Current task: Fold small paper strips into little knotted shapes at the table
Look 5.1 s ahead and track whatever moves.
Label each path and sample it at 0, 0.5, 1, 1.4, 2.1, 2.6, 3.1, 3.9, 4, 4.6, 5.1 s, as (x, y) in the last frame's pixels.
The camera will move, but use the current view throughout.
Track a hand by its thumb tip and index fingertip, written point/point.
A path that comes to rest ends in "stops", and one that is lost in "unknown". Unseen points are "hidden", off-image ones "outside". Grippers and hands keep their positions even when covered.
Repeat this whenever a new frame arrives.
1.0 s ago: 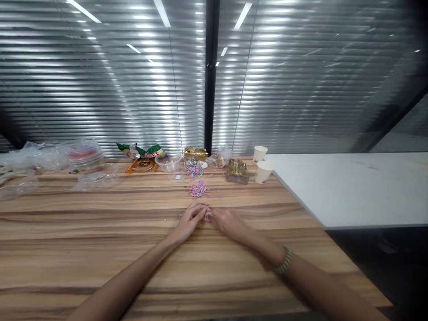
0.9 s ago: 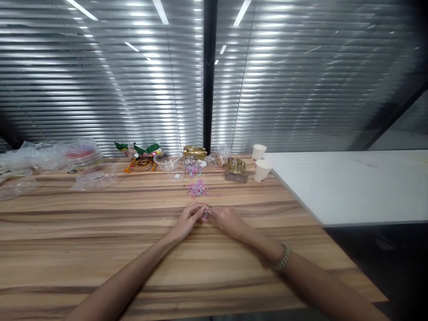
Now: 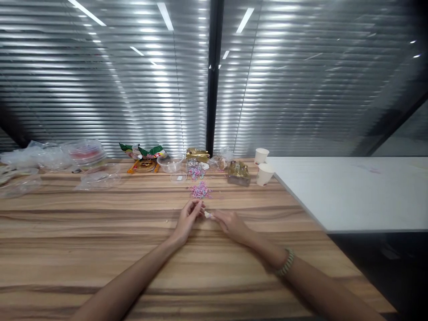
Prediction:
small cream and pink craft piece: (208, 215) (216, 209) (222, 202) (216, 207) (215, 210) (218, 208) (216, 206) (210, 218) (210, 218) (208, 215) (210, 210)
left hand: (202, 204)/(202, 204) (213, 217)/(211, 216) (207, 215)/(206, 209) (207, 212)/(209, 214) (209, 213)/(210, 218) (212, 213)/(212, 221) (206, 208)/(208, 205) (214, 222)/(213, 215) (213, 220)/(212, 216) (213, 220)/(211, 212) (211, 213)/(210, 215)
right hand: (213, 218)/(208, 220) (214, 210)/(214, 214) (221, 199)/(217, 205) (211, 214)/(213, 212) (211, 213)/(217, 218) (215, 211)/(219, 216) (216, 209)/(214, 210) (211, 219)/(216, 229) (212, 219)/(216, 228) (212, 218)/(212, 227) (214, 211)/(215, 220)

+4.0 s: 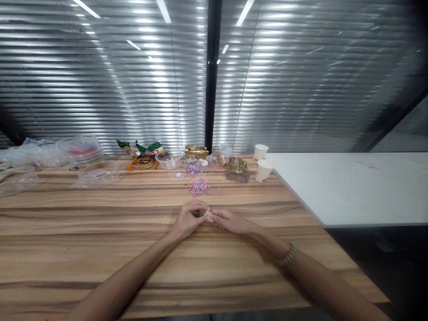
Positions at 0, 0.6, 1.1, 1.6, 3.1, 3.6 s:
small cream and pink craft piece: (209, 215) (207, 213) (209, 207) (212, 203) (207, 213) (206, 212)
left hand: (212, 217)/(210, 213) (212, 217)/(210, 209) (210, 211)/(209, 212) (210, 212)/(210, 217) (207, 207)/(207, 209) (205, 205)/(209, 210)
right hand: (210, 216)/(215, 225) (211, 215)/(211, 224) (213, 209)/(214, 217) (215, 205)/(216, 212) (214, 215)/(206, 214) (213, 215)/(206, 213)

